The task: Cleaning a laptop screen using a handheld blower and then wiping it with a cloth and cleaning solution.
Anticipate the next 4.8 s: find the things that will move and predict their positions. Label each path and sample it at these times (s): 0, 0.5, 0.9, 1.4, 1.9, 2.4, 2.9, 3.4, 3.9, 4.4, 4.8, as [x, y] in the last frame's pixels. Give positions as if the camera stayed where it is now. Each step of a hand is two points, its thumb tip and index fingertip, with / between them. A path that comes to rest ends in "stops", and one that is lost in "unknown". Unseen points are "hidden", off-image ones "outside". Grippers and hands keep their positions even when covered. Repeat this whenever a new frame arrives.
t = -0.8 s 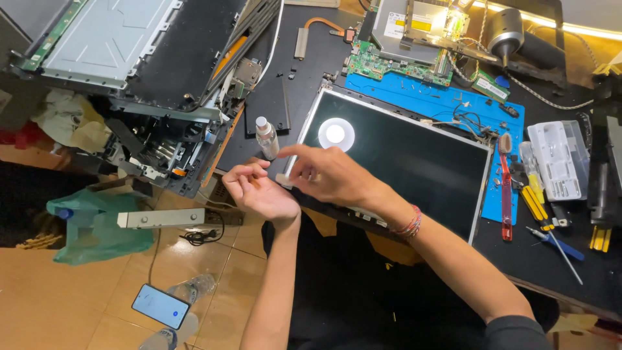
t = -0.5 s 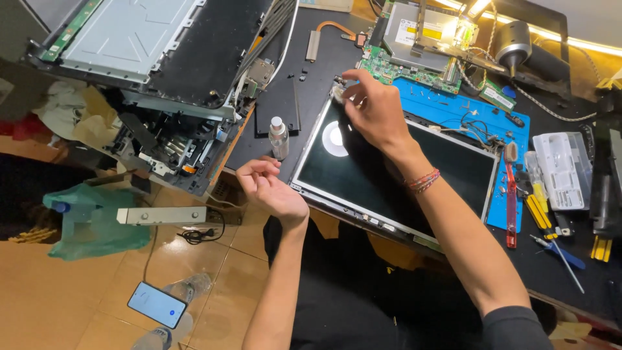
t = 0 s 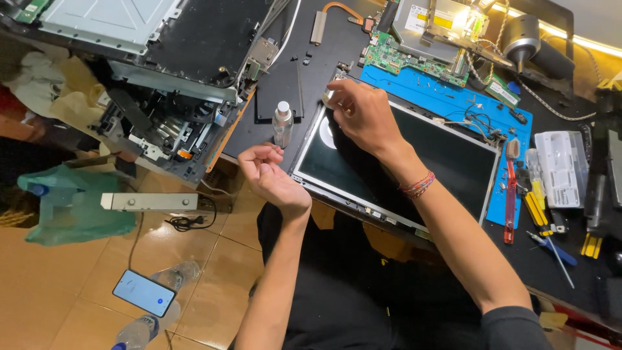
small white cloth: [328, 98] [307, 126] [295, 153] [341, 133] [378, 76] [356, 69] [347, 74] [389, 88] [354, 79] [382, 90] [447, 118]
small clear spray bottle: [283, 125] [283, 125] [283, 125] [283, 125] [302, 107] [308, 93] [311, 68] stops
left hand: [262, 166]/[268, 151] [254, 169]/[261, 156] [255, 171]/[261, 158] [263, 165]/[269, 152] [331, 143]/[330, 142] [342, 138]/[333, 115] [357, 140]/[339, 103] [369, 142]/[339, 106] [370, 142]/[342, 108] stops
right hand: [339, 110]/[328, 90] [320, 136]/[306, 117] [308, 160]/[293, 143] [354, 137]/[348, 108] [384, 85]/[380, 70] [359, 83]/[351, 69] [357, 80]/[347, 73] [400, 97]/[391, 91] [362, 84]/[350, 77] [394, 97]/[382, 94] [460, 126]/[445, 119]

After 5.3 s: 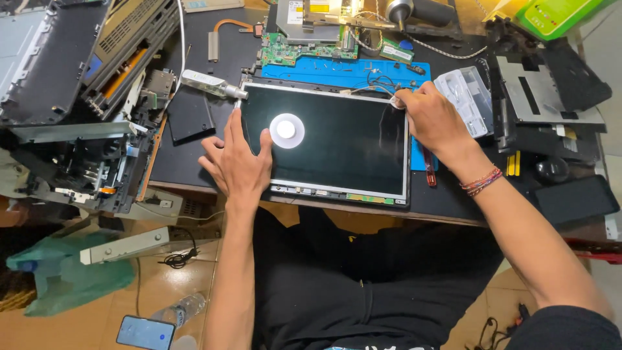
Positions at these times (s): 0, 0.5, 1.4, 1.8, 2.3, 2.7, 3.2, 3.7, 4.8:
small white cloth: [397, 101] [404, 107] [404, 206] [478, 138] [473, 122] [504, 129] stops
laptop screen panel: [325, 142] [325, 142] [325, 142] [325, 142] [325, 142] [325, 142] [322, 141] [333, 130] [333, 119]
left hand: [265, 134]/[239, 114] [266, 134]/[238, 114] [265, 135]/[239, 116] [267, 138]/[241, 118] [268, 139]/[243, 121] [259, 138]/[234, 122] [238, 129]/[222, 124] [229, 127]/[232, 125] [225, 124]/[233, 122]
right hand: [413, 106]/[403, 104] [415, 114]/[407, 106] [421, 215]/[403, 195] [482, 143]/[483, 128] [470, 118]/[472, 106] [387, 182]/[396, 141] [399, 155]/[415, 126] [414, 133]/[437, 107] [445, 134]/[462, 113]

